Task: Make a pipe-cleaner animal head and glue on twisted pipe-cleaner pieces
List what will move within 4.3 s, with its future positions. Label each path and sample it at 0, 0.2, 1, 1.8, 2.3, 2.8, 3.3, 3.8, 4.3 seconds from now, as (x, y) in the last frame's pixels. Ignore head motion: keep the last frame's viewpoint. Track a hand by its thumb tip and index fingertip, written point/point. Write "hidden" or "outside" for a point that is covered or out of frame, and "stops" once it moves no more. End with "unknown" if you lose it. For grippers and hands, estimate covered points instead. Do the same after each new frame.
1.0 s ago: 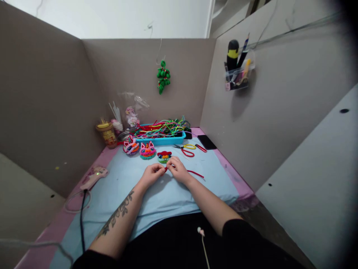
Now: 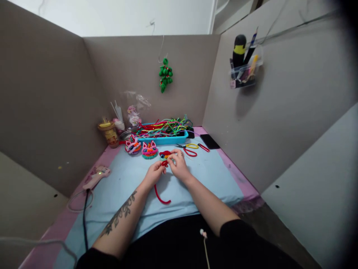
right hand: (169, 159)/(168, 161) (170, 160)/(168, 162) (171, 161)/(169, 162) (168, 161)/(167, 160) (169, 161)/(169, 164) (166, 163)/(167, 166) (168, 166)/(167, 169) (167, 170)/(167, 171) (165, 166)/(167, 168)

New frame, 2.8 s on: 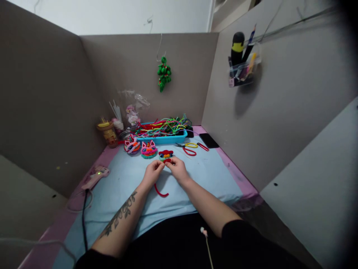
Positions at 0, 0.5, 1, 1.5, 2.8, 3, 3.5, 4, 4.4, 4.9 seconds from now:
red pipe cleaner: (166, 161) (166, 165) (167, 169) (163, 162) (165, 167) (165, 168) (165, 167) (166, 165) stops
right hand: (166, 162)/(167, 165) (167, 165)/(167, 169) (167, 170)/(166, 171) (164, 166)/(166, 167) (169, 167)/(168, 170) (170, 169)/(168, 171) (169, 167)/(168, 170) (164, 168)/(164, 167) (164, 166)/(165, 167) (165, 165)/(166, 166)

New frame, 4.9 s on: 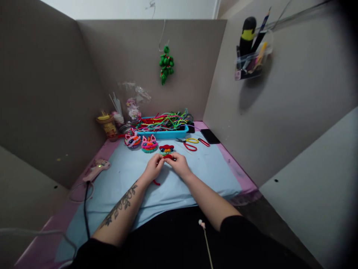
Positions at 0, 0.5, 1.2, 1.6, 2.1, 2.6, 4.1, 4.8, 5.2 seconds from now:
red pipe cleaner: (168, 157) (167, 158) (161, 154) (163, 155) (160, 155) (161, 157) (162, 162) (166, 161) (166, 160)
left hand: (164, 159)/(163, 161) (164, 162)/(165, 162) (154, 152)/(156, 152) (167, 158)/(166, 157) (165, 157)/(165, 159) (166, 158)/(165, 158) (164, 165)/(163, 168) (163, 163)/(164, 165) (162, 162)/(163, 163)
right hand: (165, 159)/(166, 160) (167, 159)/(167, 160) (172, 153)/(173, 155) (170, 151)/(171, 154) (168, 156)/(168, 159) (168, 154)/(167, 156) (166, 164)/(164, 159) (168, 157)/(170, 158) (168, 157)/(169, 159)

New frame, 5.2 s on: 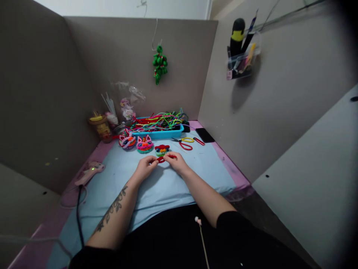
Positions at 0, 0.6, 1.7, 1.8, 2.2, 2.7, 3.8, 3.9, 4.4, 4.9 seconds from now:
left hand: (158, 162)/(158, 163) (160, 162)/(161, 157) (158, 161)/(159, 160) (158, 161)/(159, 158) (158, 159)/(158, 158) (159, 158)/(159, 157) (156, 159)/(157, 159) (156, 159)/(157, 159) (159, 158)/(158, 157) (165, 163)/(166, 158)

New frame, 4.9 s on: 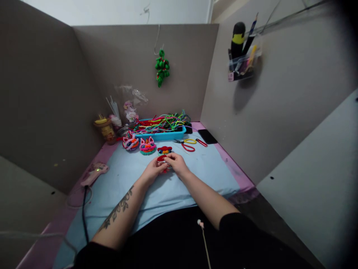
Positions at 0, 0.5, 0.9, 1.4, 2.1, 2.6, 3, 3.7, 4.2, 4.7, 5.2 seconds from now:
left hand: (168, 164)/(168, 159) (162, 161)/(161, 165) (159, 159)/(158, 163) (163, 162)/(161, 159) (160, 159)/(161, 159) (162, 160)/(158, 156) (161, 159)/(158, 157) (160, 160)/(160, 160) (163, 161)/(162, 155) (163, 160)/(163, 161) (160, 157)/(160, 160)

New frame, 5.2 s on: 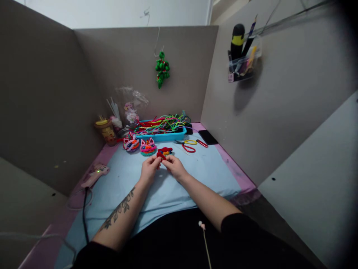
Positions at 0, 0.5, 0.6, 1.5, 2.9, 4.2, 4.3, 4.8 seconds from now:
red pipe cleaner: (161, 156) (164, 163) (164, 164) (170, 156) (169, 150) (167, 164) stops
left hand: (161, 158)/(160, 161) (164, 163)/(163, 168) (165, 164)/(164, 168) (157, 157)/(156, 161) (171, 152)/(168, 150) (165, 155)/(168, 153) stops
right hand: (163, 160)/(166, 162) (165, 161)/(166, 163) (164, 162)/(165, 163) (185, 150)/(186, 147) (172, 150)/(167, 145) (168, 153)/(169, 156) stops

